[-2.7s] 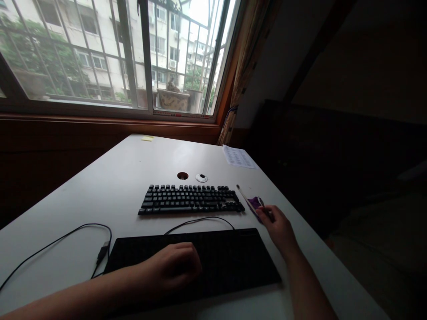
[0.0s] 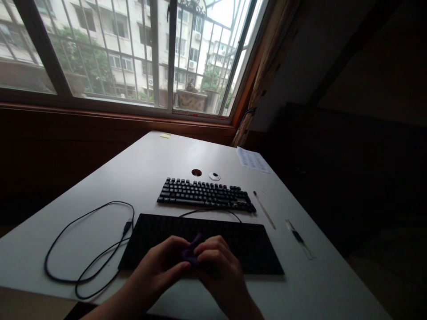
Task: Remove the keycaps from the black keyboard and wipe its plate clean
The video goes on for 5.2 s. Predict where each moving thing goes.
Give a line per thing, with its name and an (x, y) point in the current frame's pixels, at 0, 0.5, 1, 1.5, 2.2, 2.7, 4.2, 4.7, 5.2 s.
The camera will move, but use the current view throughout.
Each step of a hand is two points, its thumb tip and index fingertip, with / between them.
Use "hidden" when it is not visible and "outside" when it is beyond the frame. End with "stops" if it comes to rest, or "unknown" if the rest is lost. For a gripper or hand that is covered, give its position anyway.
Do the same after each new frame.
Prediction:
purple cleaning cloth: (191, 252) (171, 247) (135, 222) (146, 223) (174, 227) (212, 234) (216, 243) (219, 264) (223, 271)
full-size black wired keyboard: (202, 243) (202, 245) (202, 247) (203, 248) (201, 247) (200, 247) (202, 249) (202, 254) (202, 254)
left hand: (190, 262)/(191, 250) (146, 252)/(152, 228) (127, 264)/(140, 212) (128, 265)/(144, 214) (129, 266)/(145, 217) (128, 265)/(145, 220) (127, 268)/(146, 222) stops
right hand: (196, 264)/(200, 262) (184, 252)/(185, 241) (144, 227)/(139, 226) (159, 226)/(154, 228) (203, 229)/(187, 230) (242, 235)/(226, 234) (234, 244)/(224, 240) (235, 266)/(227, 257) (234, 262)/(229, 255)

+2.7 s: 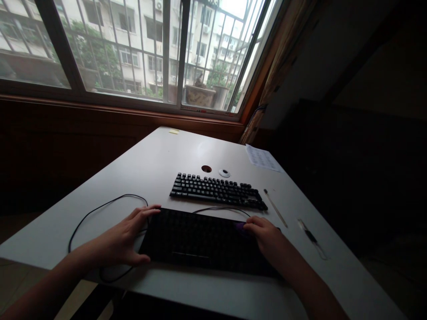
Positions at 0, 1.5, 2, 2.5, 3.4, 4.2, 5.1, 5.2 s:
purple cleaning cloth: (240, 228) (239, 233) (243, 253) (246, 258) (178, 214) hidden (185, 212) (181, 215)
full-size black wired keyboard: (215, 241) (216, 244) (216, 248) stops
left hand: (144, 255)/(160, 213) (143, 258)/(161, 215) (143, 256)/(161, 215) (142, 257)/(160, 216) (137, 266)/(161, 211) stops
right hand: (255, 232)/(239, 231) (248, 240)/(237, 236) (250, 262)/(241, 253) (248, 258)/(243, 251) (182, 217)/(178, 214) (174, 219)/(175, 221) (186, 217)/(183, 209) (182, 219)/(180, 215)

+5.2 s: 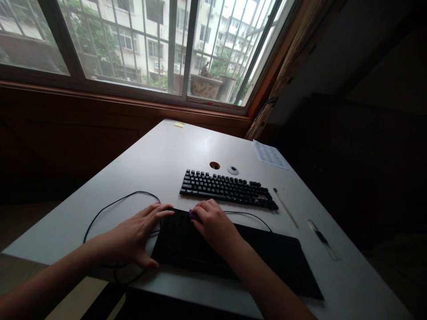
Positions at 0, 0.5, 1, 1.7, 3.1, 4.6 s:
purple cleaning cloth: (193, 215) (191, 214) (185, 214) (177, 215) hidden hidden
right hand: (194, 219)/(191, 215) (192, 217)/(191, 219) (194, 220)/(190, 220) (183, 221)/(177, 220) (175, 227)/(174, 227) (178, 232)/(176, 235)

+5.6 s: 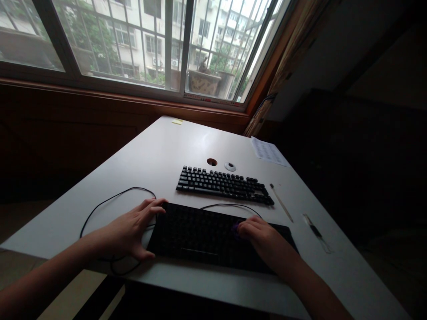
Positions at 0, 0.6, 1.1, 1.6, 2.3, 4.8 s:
purple cleaning cloth: (237, 229) (202, 241) (203, 240) (268, 220) (283, 218) (283, 218)
wooden toothbrush: (282, 203) (282, 203) (282, 203) (282, 203) (281, 200) (277, 291)
left hand: (148, 254)/(165, 213) (149, 252)/(166, 212) (149, 252)/(166, 213) (149, 252)/(165, 214) (147, 251)/(165, 213) (157, 249)/(174, 212)
right hand: (247, 232)/(240, 239) (212, 253)/(198, 245) (209, 249)/(200, 249) (270, 223)/(266, 219) (284, 207)/(286, 210) outside/(270, 293)

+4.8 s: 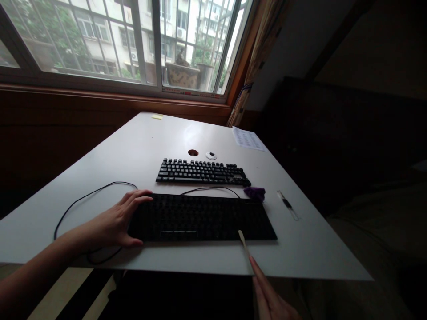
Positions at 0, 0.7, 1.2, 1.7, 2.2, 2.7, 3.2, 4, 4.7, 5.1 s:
purple cleaning cloth: (254, 193) (254, 193) (254, 193) (254, 193) (258, 190) (207, 202) (210, 204) (203, 194) (183, 188) (166, 197)
wooden toothbrush: (248, 253) (270, 233) (282, 222) (278, 221) (272, 219) stops
left hand: (140, 238)/(153, 201) (139, 237)/(152, 201) (138, 236)/(152, 201) (139, 236)/(153, 202) (147, 202)/(153, 195) (204, 207)/(205, 204) (201, 211)/(201, 212) (202, 199)/(199, 197) (169, 185)/(169, 184) (131, 236)/(141, 187)

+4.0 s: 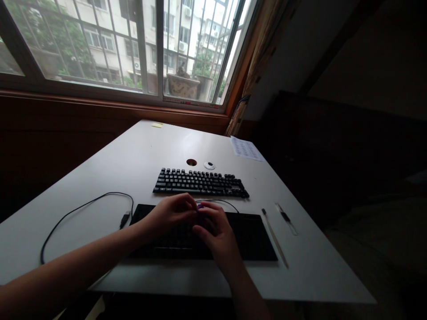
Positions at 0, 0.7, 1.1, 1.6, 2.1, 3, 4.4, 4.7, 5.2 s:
purple cleaning cloth: (201, 209) (181, 202) (163, 210) (160, 216) (178, 212) (238, 217) (263, 230) (269, 232) (272, 220)
left hand: (200, 215)/(197, 212) (166, 198)/(166, 197) (124, 254)/(137, 200) (124, 262)/(144, 208) (125, 261)/(142, 213) (122, 258)/(138, 217) (121, 257)/(136, 221) stops
right hand: (197, 224)/(199, 213) (180, 203)/(176, 204) (160, 211)/(155, 212) (160, 216)/(157, 217) (178, 217)/(179, 220) (242, 220)/(235, 224) (263, 228)/(253, 228) (266, 227)/(258, 228) (268, 215)/(263, 213)

